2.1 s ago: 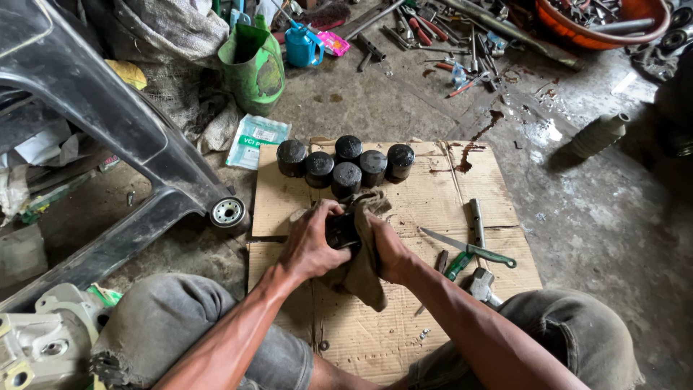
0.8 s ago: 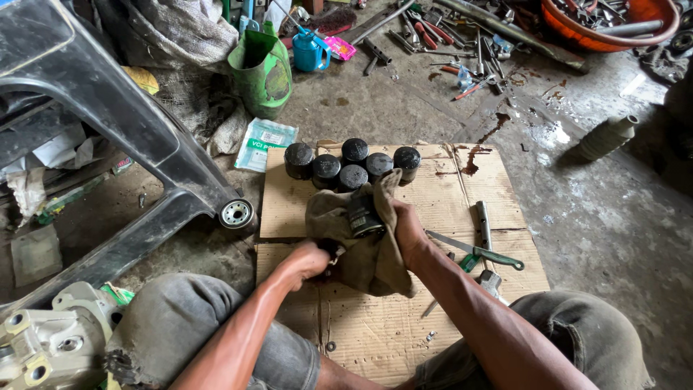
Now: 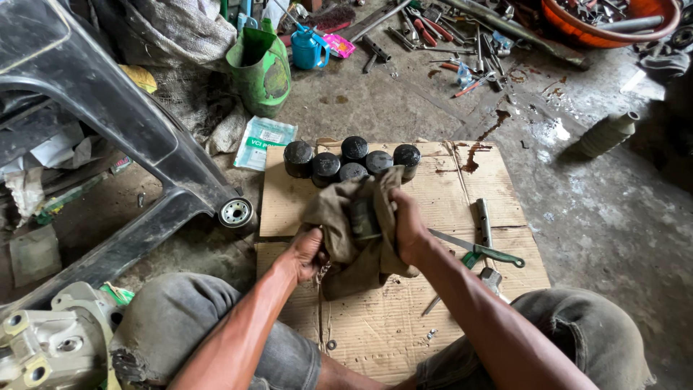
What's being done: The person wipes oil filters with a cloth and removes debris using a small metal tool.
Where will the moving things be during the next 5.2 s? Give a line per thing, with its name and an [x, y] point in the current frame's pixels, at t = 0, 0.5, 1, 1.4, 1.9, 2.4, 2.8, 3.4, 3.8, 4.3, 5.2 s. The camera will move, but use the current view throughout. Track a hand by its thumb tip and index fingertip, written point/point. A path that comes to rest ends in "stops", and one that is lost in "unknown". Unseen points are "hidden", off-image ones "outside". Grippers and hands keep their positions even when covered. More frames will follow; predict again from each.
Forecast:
olive-brown cloth rag: [355, 241] [350, 238] [369, 260] [345, 243] [349, 239] [350, 253] [349, 252] [372, 254] [362, 250] [366, 246] [360, 254]
black oil filter: [364, 220] [359, 228] [355, 235] [349, 232] [341, 228] [333, 224] [341, 232] [354, 244] [356, 231] hidden hidden
left hand: [339, 229]/[344, 226] [332, 215]/[335, 221] [324, 209]/[331, 215] [309, 211]/[326, 211] [313, 193]/[341, 200] [313, 193]/[325, 199] [323, 198]/[338, 201] [330, 214]/[348, 218] [341, 206]/[354, 213] [335, 193]/[351, 197] [334, 206]/[354, 213]
right hand: [389, 191]/[367, 199] [365, 207]/[361, 211] [387, 192]/[377, 214] [348, 224]/[336, 216] [364, 238]/[368, 215] [373, 221]/[361, 210] [339, 230]/[335, 233] [381, 199]/[372, 211] [377, 198]/[356, 211] [384, 198]/[386, 220] [357, 207]/[358, 216]

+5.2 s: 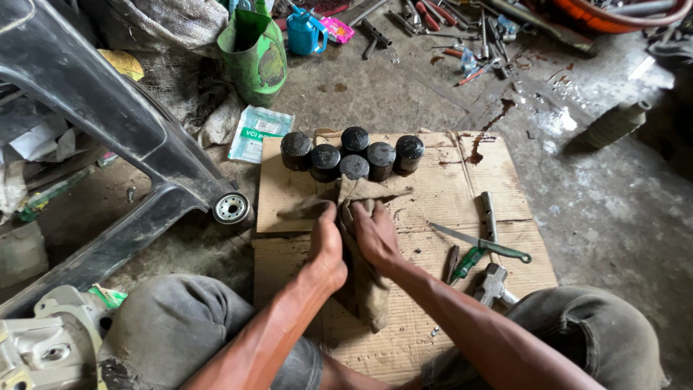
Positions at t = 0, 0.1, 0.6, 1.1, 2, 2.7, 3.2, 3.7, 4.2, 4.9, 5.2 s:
olive-brown cloth rag: [360, 251] [360, 250] [368, 260] [364, 254] [358, 242] [367, 244] [367, 242] [358, 225] [368, 252] [371, 241] [371, 249]
black oil filter: hidden hidden [352, 227] [353, 231] [345, 235] [342, 220] [338, 219] [346, 235] [353, 251] [345, 220] [346, 227]
left hand: [332, 203]/[353, 209] [331, 206]/[352, 211] [314, 179]/[346, 200] [323, 186]/[351, 194] [365, 210]/[358, 208] [362, 223]/[344, 210] [360, 231]/[347, 214] [367, 246]/[368, 237] [368, 252]/[367, 251] [355, 233]/[360, 223] [358, 231]/[362, 224]
right hand: [357, 203]/[357, 212] [361, 201]/[361, 213] [380, 196]/[373, 210] [370, 192]/[354, 210] [362, 195]/[342, 203] [375, 207]/[368, 204] [383, 185]/[359, 184] [351, 218]/[347, 226] [355, 212]/[349, 217] [389, 191]/[378, 197] [367, 213]/[363, 221]

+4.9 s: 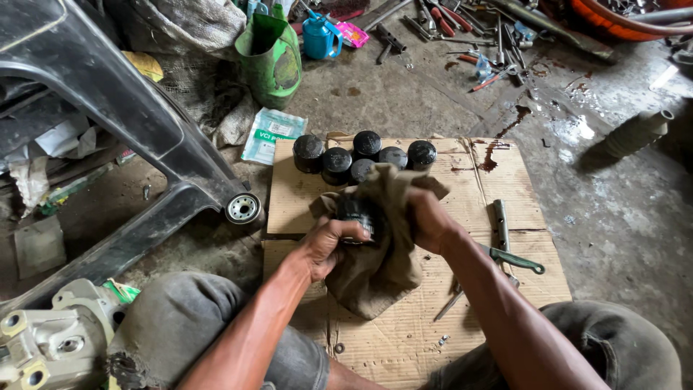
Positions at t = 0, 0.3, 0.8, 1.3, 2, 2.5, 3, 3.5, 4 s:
olive-brown cloth rag: [379, 247] [379, 254] [380, 239] [379, 221] [382, 210] [387, 236] [376, 222] [362, 262] [364, 255]
black oil filter: [354, 224] [354, 231] [356, 227] [385, 258] [376, 244] [345, 213] [345, 226] [345, 213] [344, 221]
left hand: [364, 238]/[368, 228] [366, 236]/[371, 229] [360, 258]/[348, 218] [377, 261]/[373, 218] [373, 259]/[372, 230] [340, 189]/[348, 197] [339, 197]/[357, 201] [336, 188]/[340, 188] [335, 195]/[339, 189]
right hand: [399, 197]/[388, 203] [376, 218]/[372, 226] [396, 197]/[393, 192] [393, 208]/[379, 214] [373, 209]/[368, 216] [415, 176]/[396, 183] [371, 213]/[363, 211] [360, 227]/[349, 230] [362, 208]/[347, 220]

